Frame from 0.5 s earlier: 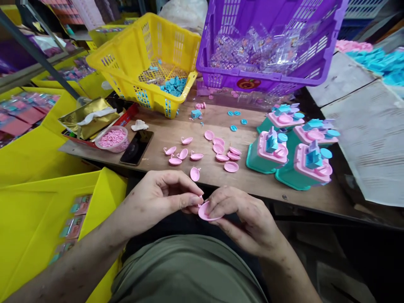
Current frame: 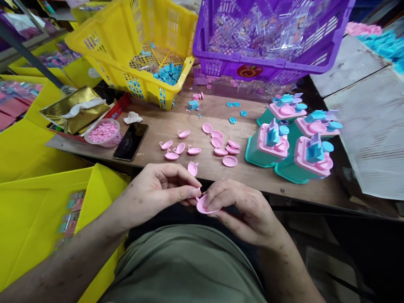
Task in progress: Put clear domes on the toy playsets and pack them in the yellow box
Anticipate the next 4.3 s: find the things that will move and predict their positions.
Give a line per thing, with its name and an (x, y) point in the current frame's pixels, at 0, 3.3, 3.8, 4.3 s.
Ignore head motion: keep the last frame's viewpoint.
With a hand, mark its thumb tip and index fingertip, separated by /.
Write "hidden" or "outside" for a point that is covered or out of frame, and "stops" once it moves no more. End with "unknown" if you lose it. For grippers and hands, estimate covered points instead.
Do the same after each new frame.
left hand: (204, 192)/(202, 189) (120, 131)/(130, 128) (185, 194)/(190, 195) (191, 199)/(201, 200)

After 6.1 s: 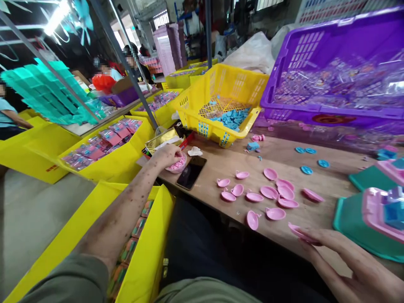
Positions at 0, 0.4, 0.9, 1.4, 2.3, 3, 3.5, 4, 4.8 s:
pink oval toy pan: (303, 234) (303, 235) (302, 240) (319, 291) (284, 254) hidden hidden hidden hidden
pink oval toy pan: hidden hidden hidden hidden hidden (289, 189) (313, 212) (310, 237) (307, 259)
left hand: (180, 159)/(181, 159) (180, 158)/(178, 159) (194, 156)/(187, 152) (278, 252)/(290, 253) (258, 229)/(267, 235) (231, 174)/(234, 169) (179, 160)/(181, 159) (181, 158)/(181, 160) (201, 162)/(199, 161)
right hand: (304, 246)/(303, 233) (317, 253)/(297, 236) (299, 246)/(292, 237) (299, 283)/(295, 286) (279, 262)/(281, 242) (290, 198)/(278, 192) (307, 221)/(305, 218) (309, 249)/(304, 245) (303, 268)/(303, 270)

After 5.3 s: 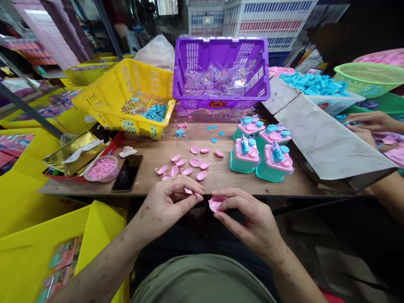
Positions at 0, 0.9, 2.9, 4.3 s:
pink oval toy pan: (217, 204) (215, 229) hidden hidden
pink oval toy pan: (219, 154) (219, 154) (218, 193) (218, 217)
left hand: (201, 195)/(204, 195) (210, 230)/(207, 235) (105, 155)/(103, 156) (210, 207)/(208, 207)
right hand: (215, 213)/(218, 212) (218, 239)/(211, 235) (212, 199)/(213, 185) (217, 223)/(217, 220)

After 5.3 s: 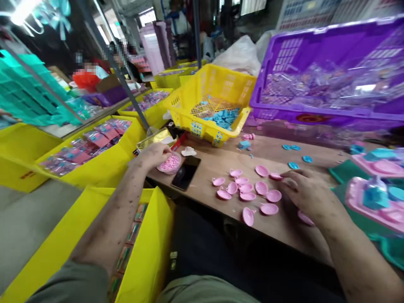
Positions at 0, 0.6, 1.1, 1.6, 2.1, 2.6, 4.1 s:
pink oval toy pan: (276, 176) (279, 203) (305, 295) hidden hidden hidden hidden
left hand: (169, 156)/(171, 156) (171, 152)/(171, 151) (246, 232)/(260, 241) (280, 279)/(312, 294) outside outside outside
right hand: (280, 180)/(280, 180) (275, 210)/(274, 210) (277, 279)/(279, 279) outside outside outside outside

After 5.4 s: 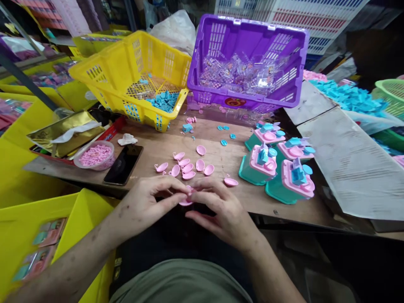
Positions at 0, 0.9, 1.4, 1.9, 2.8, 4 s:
pink oval toy pan: (201, 150) (219, 181) (225, 201) (221, 213) (224, 284) (219, 181)
left hand: (185, 195)/(189, 194) (102, 147)/(94, 150) (95, 148)/(84, 151) (136, 152)/(128, 152) (209, 266)/(214, 268) (187, 204)/(170, 159)
right hand: (194, 205)/(191, 196) (219, 184)/(217, 182) (225, 205)/(222, 203) (221, 220)/(218, 218) (218, 286)/(216, 290) (215, 182)/(215, 177)

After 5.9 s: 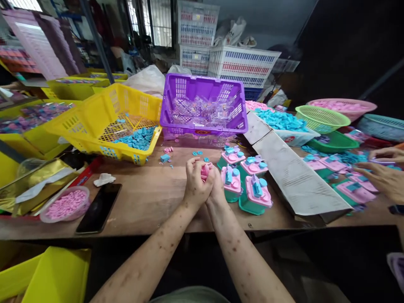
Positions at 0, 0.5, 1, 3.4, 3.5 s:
bunch of pink oval toy pans: (205, 172) (192, 179) (188, 186) hidden hidden
left hand: (210, 171)/(208, 166) (194, 179)/(197, 173) (172, 170)/(186, 169) unknown

